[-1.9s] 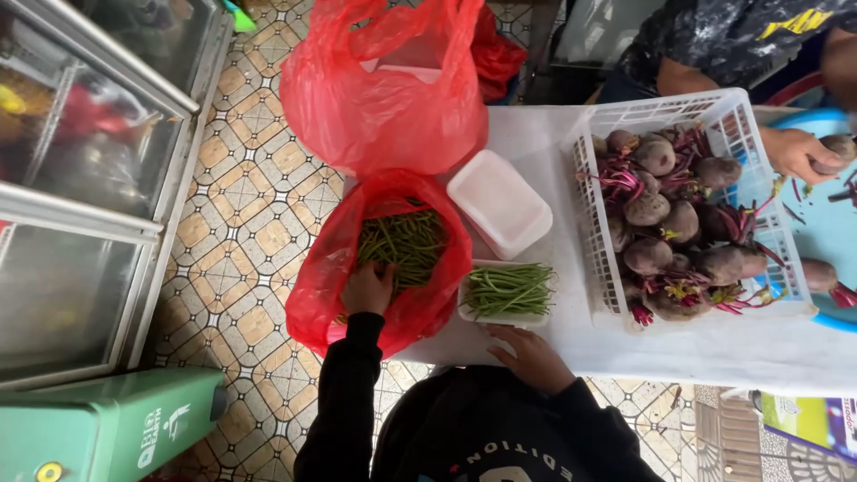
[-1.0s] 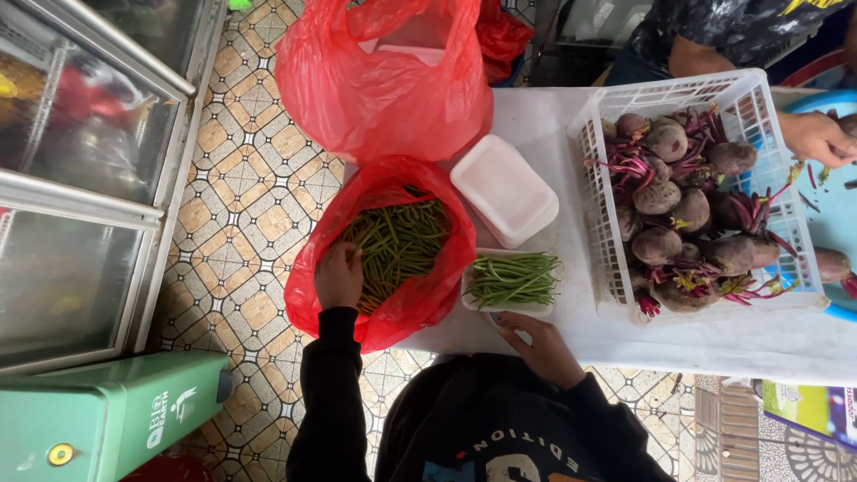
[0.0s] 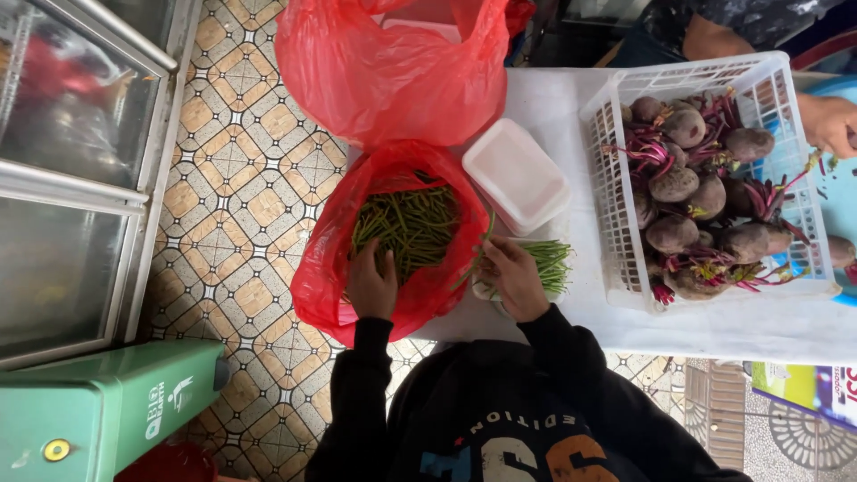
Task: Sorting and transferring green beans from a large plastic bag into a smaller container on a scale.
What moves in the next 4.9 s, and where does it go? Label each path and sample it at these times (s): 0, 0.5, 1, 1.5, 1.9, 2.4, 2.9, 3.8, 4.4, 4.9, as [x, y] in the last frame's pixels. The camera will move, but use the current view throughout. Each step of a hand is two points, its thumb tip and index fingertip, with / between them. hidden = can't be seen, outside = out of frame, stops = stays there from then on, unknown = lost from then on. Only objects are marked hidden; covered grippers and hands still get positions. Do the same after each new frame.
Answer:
bunch of green beans: [479, 254] [500, 271] [503, 268] [482, 269] [484, 271] [488, 271] [495, 266] [497, 267] [517, 274] [499, 272]
left hand: [387, 251]/[375, 241] [378, 237]/[368, 229] [362, 240]/[363, 238] [391, 271]/[396, 268] [392, 268]/[397, 266] [433, 234]/[433, 226] [426, 232]/[425, 228] [496, 288]/[495, 278] [441, 234]/[438, 231] [410, 233]/[416, 233]
right hand: [483, 242]/[476, 239] [507, 264]/[500, 260] [510, 262]/[501, 259] [485, 265]/[478, 262] [488, 266]/[479, 263] [491, 266]/[483, 261] [498, 259]/[492, 254] [492, 272]/[488, 270] [516, 270]/[511, 266] [501, 262]/[493, 261]

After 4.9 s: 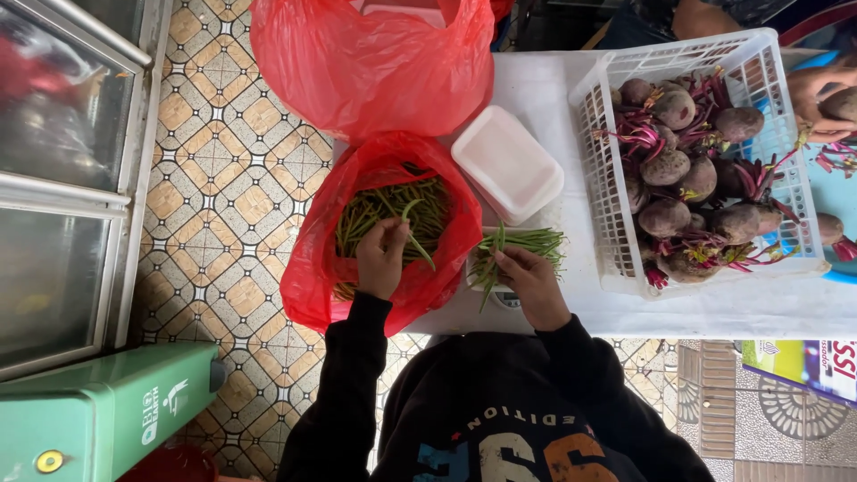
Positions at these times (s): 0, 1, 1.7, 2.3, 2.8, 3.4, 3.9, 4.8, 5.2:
bunch of green beans: [494, 261] [535, 238] [564, 260] [544, 258] [488, 270] [531, 282] [515, 259] [494, 280] [521, 292]
left hand: [403, 225]/[409, 225] [464, 230]/[469, 221] [423, 222]/[408, 223] [402, 244]/[403, 246] [452, 238]/[454, 241] [427, 218]/[431, 215] [465, 213]/[465, 211] [492, 242]/[492, 232] [453, 227]/[453, 225]
right hand: [496, 251]/[488, 250] [532, 234]/[531, 230] [565, 254]/[561, 250] [540, 251]/[532, 244] [486, 264]/[472, 258] [533, 275]/[521, 262] [517, 248]/[502, 236] [494, 268]/[475, 262] [524, 279]/[510, 271]

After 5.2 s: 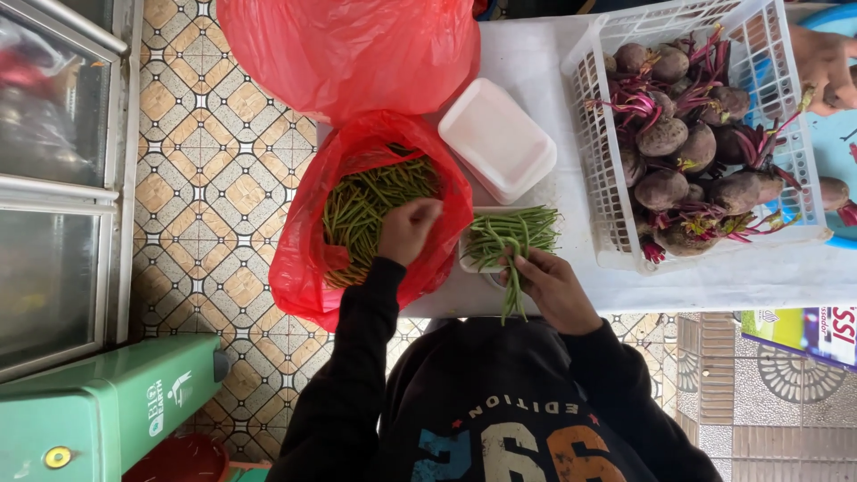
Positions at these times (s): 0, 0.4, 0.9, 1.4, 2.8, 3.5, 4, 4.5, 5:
bunch of green beans: [514, 270] [536, 271] [546, 251] [497, 251] [477, 258] [452, 260] [471, 256] [504, 244] [511, 241]
left hand: [442, 206]/[443, 205] [402, 185]/[395, 175] [407, 175]/[401, 169] [488, 231]/[486, 226] [441, 236]/[464, 236] [445, 235]/[460, 238] [450, 228]/[467, 256] [457, 206]/[467, 204] [506, 257]/[512, 223]
right hand: [516, 257]/[502, 250] [542, 261]/[528, 252] [546, 246]/[537, 237] [504, 244]/[500, 230] [498, 244]/[493, 226] [460, 271]/[448, 244] [495, 280]/[483, 258] [526, 253]/[511, 234] [517, 237]/[505, 230]

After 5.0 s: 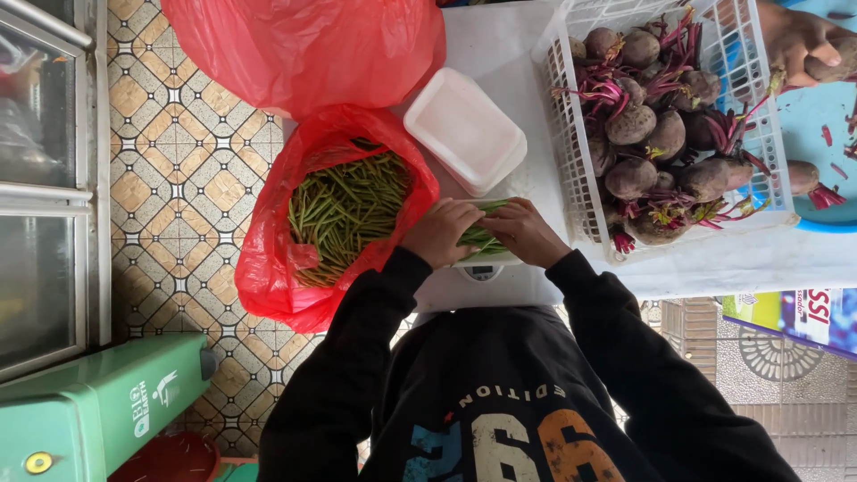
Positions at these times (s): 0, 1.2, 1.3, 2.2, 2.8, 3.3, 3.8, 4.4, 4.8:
left hand: [477, 250]/[483, 216] [475, 244]/[473, 218] [477, 241]/[473, 215] [407, 225]/[393, 221] [334, 194]/[333, 180] [347, 175]/[349, 169] [347, 204]/[348, 200] [332, 151]/[341, 151] [364, 179]/[370, 162]
right hand: [487, 230]/[475, 224] [488, 241]/[486, 217] [487, 239]/[488, 216] [512, 225]/[511, 211] [539, 254]/[534, 246] [509, 282]/[504, 275] [507, 279]/[500, 272] [513, 281]/[505, 274] [517, 287]/[511, 279]

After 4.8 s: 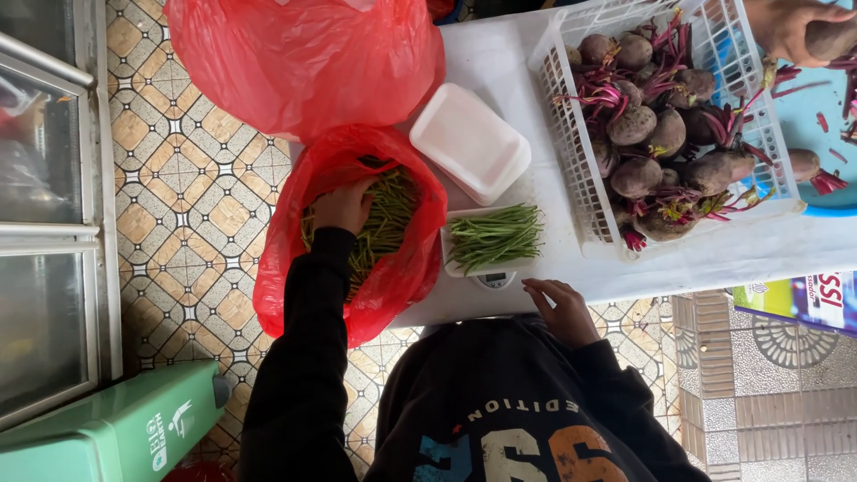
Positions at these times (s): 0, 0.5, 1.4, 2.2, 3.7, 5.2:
bunch of green beans: hidden [357, 180] [377, 185] [340, 181] [323, 199] [360, 205]
left hand: [371, 193]/[376, 176] [364, 168]/[364, 165] [390, 182]/[381, 188] [371, 178]/[354, 180] [354, 186]/[344, 180] [363, 210]/[359, 200]
right hand: [529, 290]/[522, 282] [529, 290]/[521, 282] [521, 289]/[515, 281] [523, 292]/[517, 283] [433, 218]/[447, 193] [461, 250]/[457, 233]

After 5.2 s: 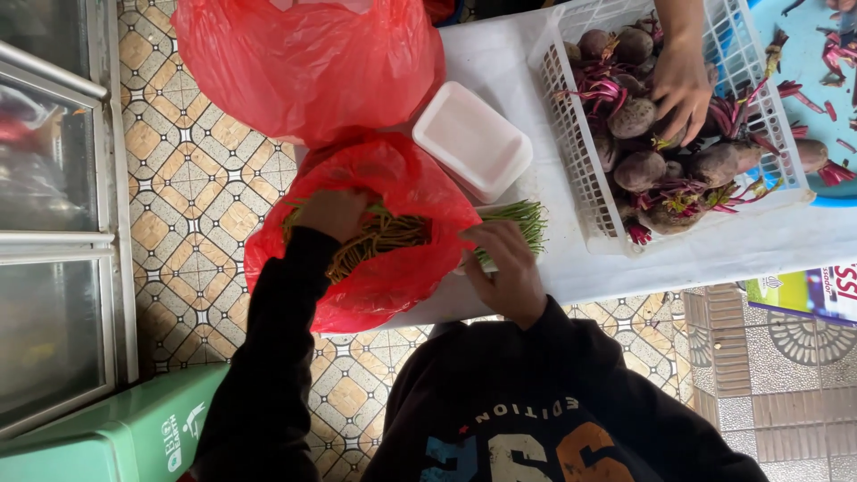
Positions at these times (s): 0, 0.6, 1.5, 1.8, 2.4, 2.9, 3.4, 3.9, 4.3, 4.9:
bunch of green beans: [364, 210] [299, 199] [314, 271] [354, 264] [362, 215] [366, 213] [369, 213] [299, 267] [339, 270] [407, 276]
left hand: [367, 215]/[363, 205] [317, 208]/[305, 199] [310, 235]/[344, 235] [338, 229]/[374, 232] [382, 205]/[376, 212] [380, 205]/[381, 206] [384, 209]/[390, 189] [325, 244]/[327, 241] [350, 233]/[357, 239] [380, 235]/[415, 255]
right hand: [463, 252]/[458, 235] [357, 242]/[346, 246] [362, 240]/[365, 233] [381, 231]/[388, 224] [462, 197]/[463, 166] [459, 206]/[458, 180] [451, 210]/[454, 181] [367, 264]/[360, 244] [366, 274]/[364, 258] [419, 290]/[420, 266]

